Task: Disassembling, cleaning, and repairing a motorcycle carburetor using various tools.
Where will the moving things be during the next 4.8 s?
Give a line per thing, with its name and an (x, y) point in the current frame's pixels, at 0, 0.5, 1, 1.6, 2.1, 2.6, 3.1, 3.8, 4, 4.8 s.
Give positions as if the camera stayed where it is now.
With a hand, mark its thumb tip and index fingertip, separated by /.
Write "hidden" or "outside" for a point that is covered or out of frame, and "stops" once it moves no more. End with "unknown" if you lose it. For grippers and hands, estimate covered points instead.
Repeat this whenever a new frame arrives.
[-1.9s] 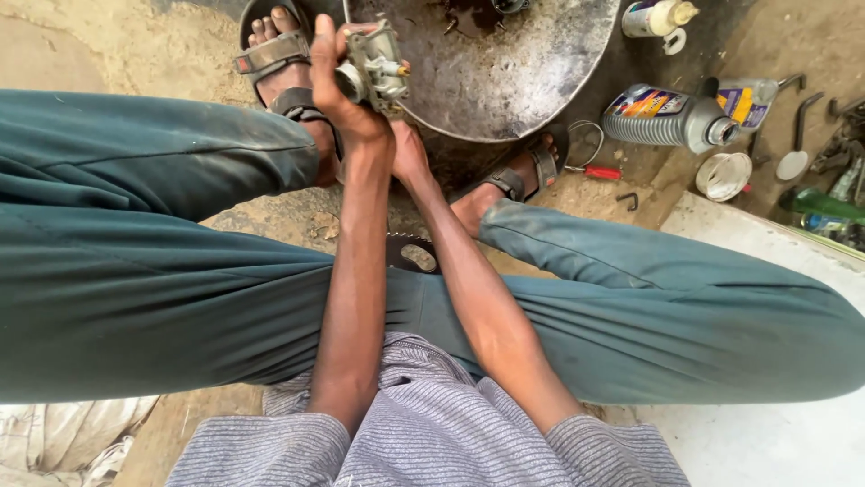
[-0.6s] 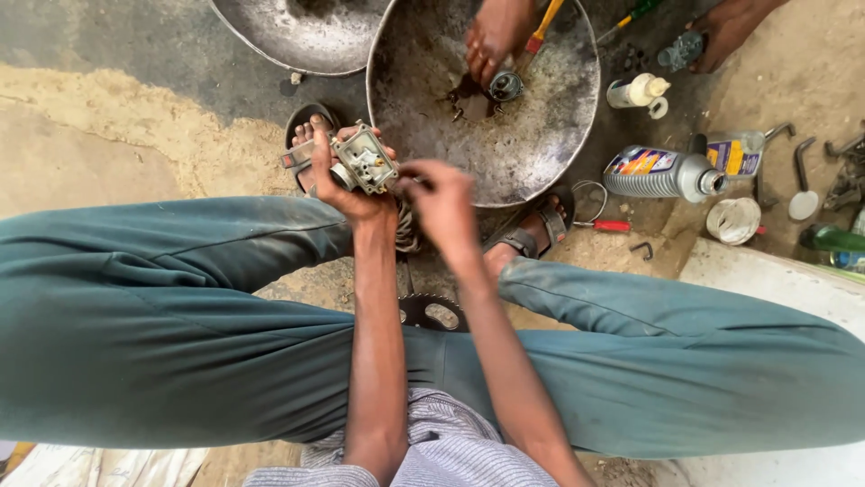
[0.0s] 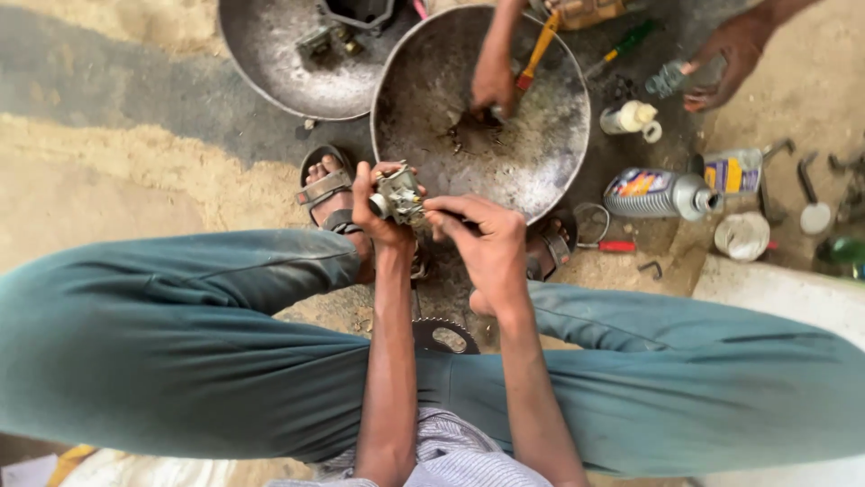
grey metal carburetor body: (397, 196) (402, 197) (406, 199) (411, 201) (410, 200) (412, 203) (387, 211) (392, 206) stops
small brass jet: (420, 211) (424, 195) (418, 201) (419, 204) (420, 207) (418, 209) (435, 220) (391, 226) stops
left hand: (356, 171)/(396, 169) (362, 171)/(401, 169) (369, 171)/(410, 172) (375, 176)/(413, 175) (376, 177)/(414, 176) (377, 177)/(415, 177) (352, 181)/(397, 185) (355, 183)/(397, 182) stops
right hand: (435, 212)/(435, 197) (437, 207)/(431, 185) (429, 214)/(426, 199) (428, 214)/(431, 203) (428, 215)/(430, 205) (425, 217)/(428, 208) (452, 225)/(455, 215) (398, 236)/(402, 225) stops

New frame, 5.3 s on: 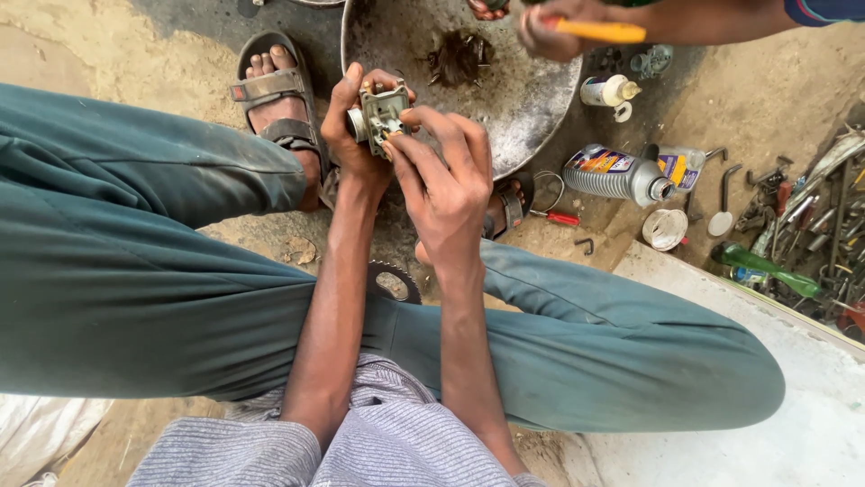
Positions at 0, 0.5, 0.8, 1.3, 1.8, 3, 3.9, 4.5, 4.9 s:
grey metal carburetor body: (380, 116) (382, 119) (383, 119) (385, 119) (388, 119) (421, 122) (431, 124) (427, 131) (418, 126)
small brass jet: (387, 137) (388, 135) (389, 135) (394, 135) hidden (442, 131) (463, 134) (447, 139) (469, 146)
left hand: (345, 72)/(390, 86) (348, 72)/(394, 87) (350, 73)/(394, 87) (351, 76)/(398, 92) (352, 82)/(396, 89) (382, 75)/(415, 91) (384, 74)/(431, 89) (379, 65)/(445, 98) (370, 70)/(439, 94)
right hand: (391, 148)/(399, 133) (393, 146)/(400, 133) (393, 147)/(401, 135) (401, 142)/(408, 135) (411, 137)/(420, 130) (450, 127)/(455, 128) (470, 140)/(481, 136) (452, 152)/(460, 138) (471, 159)/(493, 141)

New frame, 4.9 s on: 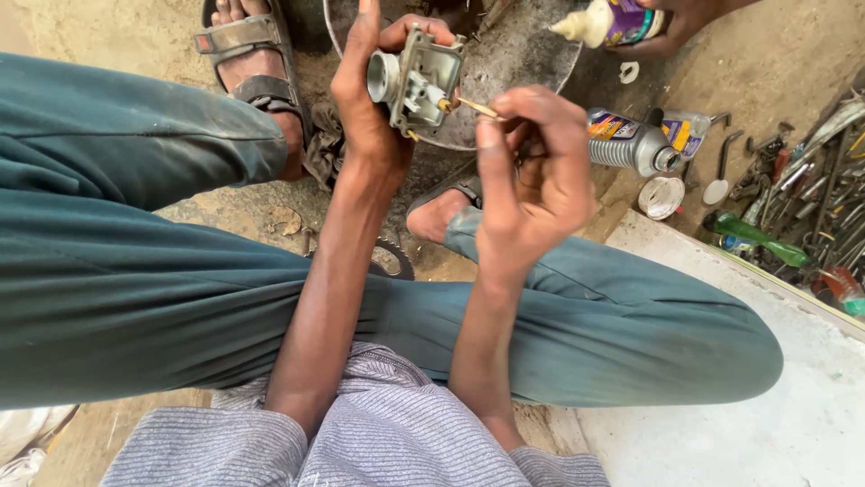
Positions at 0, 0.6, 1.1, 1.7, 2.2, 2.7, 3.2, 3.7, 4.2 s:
grey metal carburetor body: (416, 81) (403, 80) (404, 80) (403, 80) (400, 80) (398, 81) (397, 75) (394, 74) (409, 84)
small brass jet: (478, 108) (432, 117) (415, 107) (416, 103) (423, 102) (422, 105) (422, 100) (421, 101) hidden
left hand: (358, 10)/(440, 42) (354, 10)/(414, 31) (356, 14)/(417, 36) (352, 11)/(417, 36) (347, 13)/(414, 33) (348, 8)/(417, 38) (345, 10)/(415, 34) (341, 10)/(414, 31) (357, 26)/(426, 35)
right hand: (481, 124)/(509, 102) (436, 125)/(462, 103) (418, 120)/(444, 94) (421, 118)/(439, 93) (431, 115)/(441, 98) (429, 121)/(440, 98) (426, 118)/(439, 96) (419, 111)/(440, 101) (429, 99)/(453, 104)

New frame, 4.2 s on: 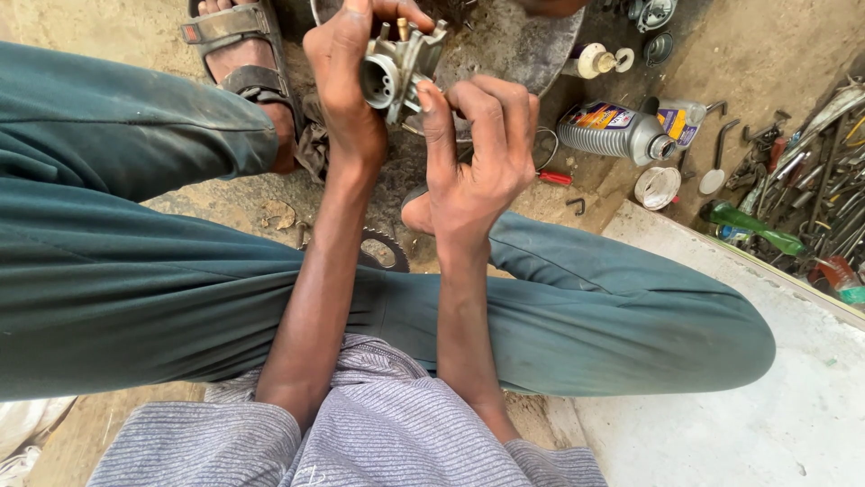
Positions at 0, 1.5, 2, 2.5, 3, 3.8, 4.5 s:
grey metal carburetor body: (400, 73) (390, 76) (407, 91) (415, 92) (421, 95) (422, 88) (419, 72)
small brass jet: hidden (489, 135) (479, 128) (463, 122) (453, 120) (458, 118) (450, 95)
left hand: (346, 12)/(417, 23) outside/(426, 25) outside/(447, 52) outside/(445, 36) (344, 1)/(445, 57) outside/(443, 37) outside/(448, 38)
right hand: (421, 88)/(446, 93) (509, 152)/(526, 136) (484, 142)/(512, 133) (463, 134)/(488, 126) (455, 133)/(480, 120) (452, 117)/(474, 106) (451, 99)/(466, 88)

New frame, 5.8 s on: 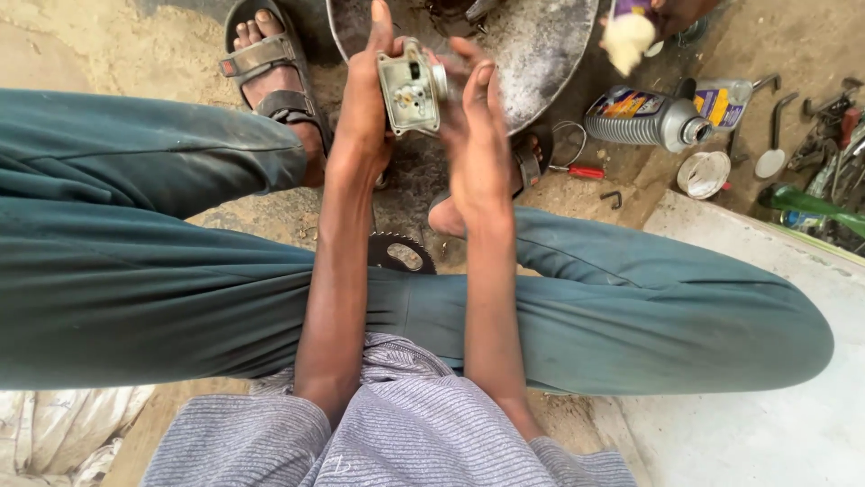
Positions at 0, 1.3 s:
grey metal carburetor body: (411, 89) (487, 63)
left hand: (376, 16)/(424, 64) (487, 69)/(487, 54)
right hand: (472, 76)/(452, 52) (525, 63)/(510, 29)

